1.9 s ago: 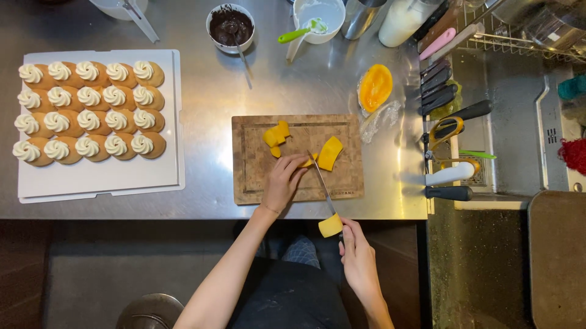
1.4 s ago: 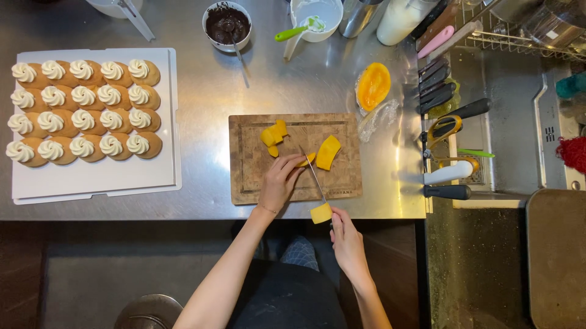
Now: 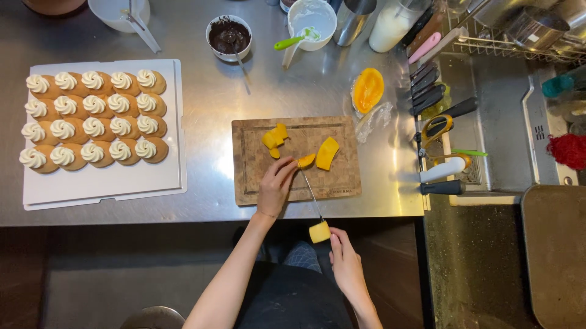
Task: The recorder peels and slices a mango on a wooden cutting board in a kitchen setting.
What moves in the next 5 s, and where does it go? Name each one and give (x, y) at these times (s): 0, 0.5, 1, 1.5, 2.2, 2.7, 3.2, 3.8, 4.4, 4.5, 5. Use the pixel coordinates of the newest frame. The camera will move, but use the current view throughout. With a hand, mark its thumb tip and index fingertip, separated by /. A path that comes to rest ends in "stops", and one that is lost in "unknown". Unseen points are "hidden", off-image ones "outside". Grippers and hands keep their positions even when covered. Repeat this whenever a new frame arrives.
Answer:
large knife with black handle: (317, 207) (361, 184) (403, 178) (371, 210) (295, 190) (291, 173) (296, 180) (295, 181) (332, 156) (335, 157) (371, 171)
square piece of mango peel: (320, 232) (348, 189) (346, 167) (408, 197) (307, 179) (296, 173) (303, 184) (305, 189) (294, 208) (287, 207) hidden
long piece of mango peel: (327, 154) (327, 154) (327, 154) (327, 154) (327, 154) (327, 154) (327, 154) (327, 154) (327, 154) (327, 154) (310, 158)
mango wedge: (306, 161) (297, 177) stops
small mango sliver: hidden hidden hidden hidden hidden hidden (313, 168) (307, 173) (330, 162) (328, 160) (317, 150)
left hand: (292, 172)/(293, 161) (277, 164)/(277, 157) (328, 153)/(329, 148) (341, 152)/(387, 158) (233, 140)/(304, 140) (258, 141)/(294, 140) (250, 158)/(300, 153) (260, 169)/(309, 155) (285, 191)/(296, 184) (281, 189)/(292, 186) (321, 181)/(302, 153)
right hand: (334, 238)/(326, 233) (375, 177)/(368, 211) (399, 198)/(397, 212) (405, 224)/(383, 199) (331, 208)/(314, 178) (319, 195)/(310, 165) (314, 202)/(314, 174) (314, 202)/(310, 172) (342, 159)/(332, 149) (345, 156)/(334, 144) (387, 177)/(366, 181)

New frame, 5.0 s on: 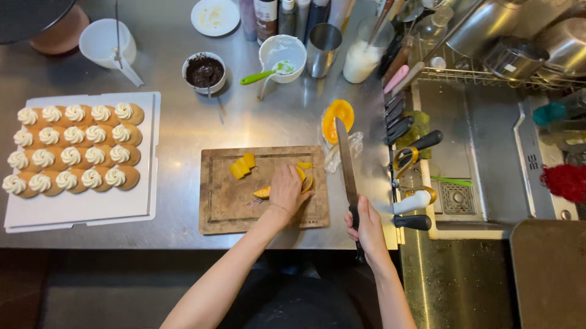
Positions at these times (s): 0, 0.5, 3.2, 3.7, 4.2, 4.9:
large knife with black handle: (351, 187) (348, 159) hidden (358, 312) (361, 181) (374, 198)
mango half: (337, 121) (337, 121) (337, 121) (337, 121) (366, 113) (337, 182)
long piece of mango peel: (299, 175) (311, 187) hidden hidden hidden hidden
left hand: (309, 198)/(291, 170) (313, 193)/(305, 185) (307, 295)/(301, 274) (301, 279)/(304, 270) (371, 115)/(360, 94) (353, 168)/(354, 141)
right hand: (364, 193)/(346, 197) (334, 166)/(357, 157) unknown

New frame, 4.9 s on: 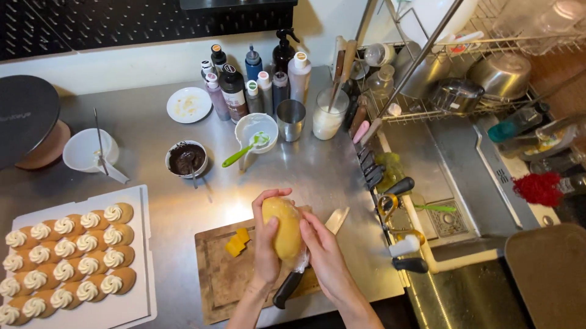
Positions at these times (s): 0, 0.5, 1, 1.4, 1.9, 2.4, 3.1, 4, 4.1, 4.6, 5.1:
large knife with black handle: (309, 259) (309, 259) (309, 259) (309, 259) (309, 259) (309, 259) (309, 259) (309, 259) (309, 259) (320, 254) (234, 282)
mango half: (283, 228) (263, 273) outside outside outside outside outside outside outside (140, 308) (154, 304)
clear cling film sheet: (293, 247) (273, 269) outside outside outside outside outside hidden hidden hidden hidden
left hand: (273, 218)/(278, 189) (246, 248)/(271, 228) outside outside outside outside outside outside outside (113, 291)/(151, 269) (128, 287)/(163, 264)
right hand: (303, 224)/(294, 210) (279, 272)/(295, 261) outside outside outside outside outside outside outside (305, 284)/(322, 272) (237, 318)/(245, 316)

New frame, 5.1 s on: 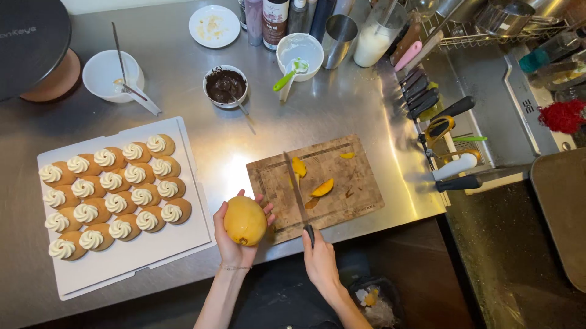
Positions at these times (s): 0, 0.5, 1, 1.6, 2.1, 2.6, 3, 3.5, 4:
large knife with black handle: (301, 206) (336, 189) (314, 200) (297, 220) (296, 226) (308, 224) (319, 221) (329, 216) (322, 215)
mango half: (244, 220) (265, 221) (261, 222) (286, 175) (285, 178) (282, 182) (278, 185) (279, 184) (287, 188)
mango wedge: (322, 188) (347, 198) (351, 224) stops
cluster of mango chunks: (299, 168) (332, 165) (333, 182) stops
left hand: (224, 205)/(242, 189) (244, 204)/(261, 193) (239, 202)/(263, 191) (254, 160)/(270, 139) (253, 165)/(268, 139) (252, 169)/(268, 143) (253, 171)/(272, 145) (254, 174)/(271, 147) (259, 176)/(279, 152)
right hand: (307, 235)/(309, 234) (339, 222)/(340, 221) (333, 225)/(334, 221) (336, 241)/(327, 207) (328, 244)/(325, 203) (340, 242)/(337, 200) (349, 241)/(345, 199) (356, 237)/(355, 194) (350, 235)/(347, 195)

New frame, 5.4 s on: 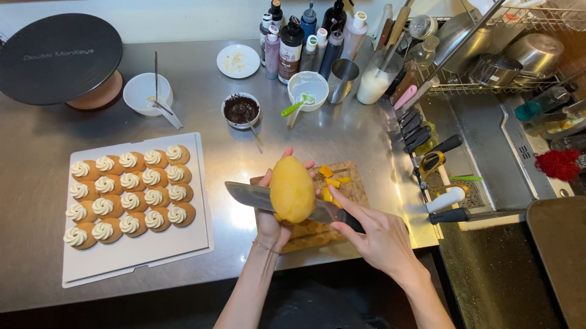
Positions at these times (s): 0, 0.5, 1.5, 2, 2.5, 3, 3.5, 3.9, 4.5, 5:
large knife with black handle: (316, 208) (317, 205) (314, 193) (316, 193) (327, 198) (331, 192) (345, 206) (382, 192) (373, 190) (499, 284)
mango half: (292, 190) (289, 186) (299, 183) (297, 189) (288, 191) (295, 194) (323, 210) (306, 200) (336, 222) (408, 287)
left hand: (268, 172)/(289, 149) (270, 168)/(293, 151) (270, 164)/(289, 147) (276, 164)/(300, 148) (272, 166)/(299, 149) (268, 171)/(309, 150) (272, 241)/(317, 199) (282, 257)/(321, 204) (310, 270)/(351, 258) outside/(406, 278)
right hand: (336, 227)/(334, 191) (331, 220)/(332, 182) (331, 211)/(329, 173) (334, 212)/(330, 176) (352, 215)/(350, 180) (354, 210)/(351, 176) (376, 220)/(389, 185) (405, 211)/(443, 172) (398, 216)/(436, 182) (475, 306)/(441, 278)

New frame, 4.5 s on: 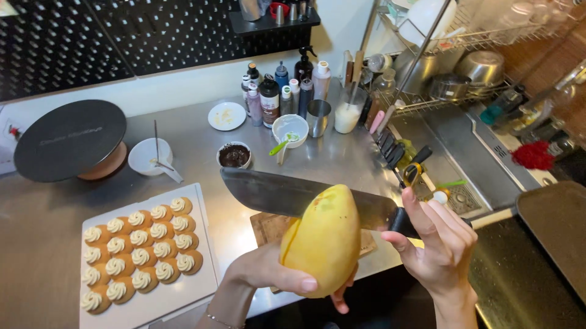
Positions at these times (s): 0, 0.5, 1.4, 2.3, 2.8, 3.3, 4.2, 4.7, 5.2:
large knife with black handle: (353, 208) (490, 281) outside (319, 232) (308, 246) (295, 234) (311, 251) (304, 250) (292, 231)
mango half: (322, 240) (407, 300) outside (280, 219) (281, 236) (281, 241) (286, 232) stops
left hand: (304, 289)/(342, 273) outside/(404, 291) outside (277, 215)/(265, 212) (288, 254)/(275, 220) (286, 256)/(278, 229) (292, 249)/(280, 218) (292, 245)/(278, 217) (294, 243)/(278, 219)
right hand: (379, 229)/(404, 191) (473, 306)/(438, 286) outside (322, 259)/(313, 262) (317, 268)/(323, 272) (304, 254)/(313, 263) (324, 272)/(334, 281) (314, 268)/(326, 277) (300, 246)/(311, 252)

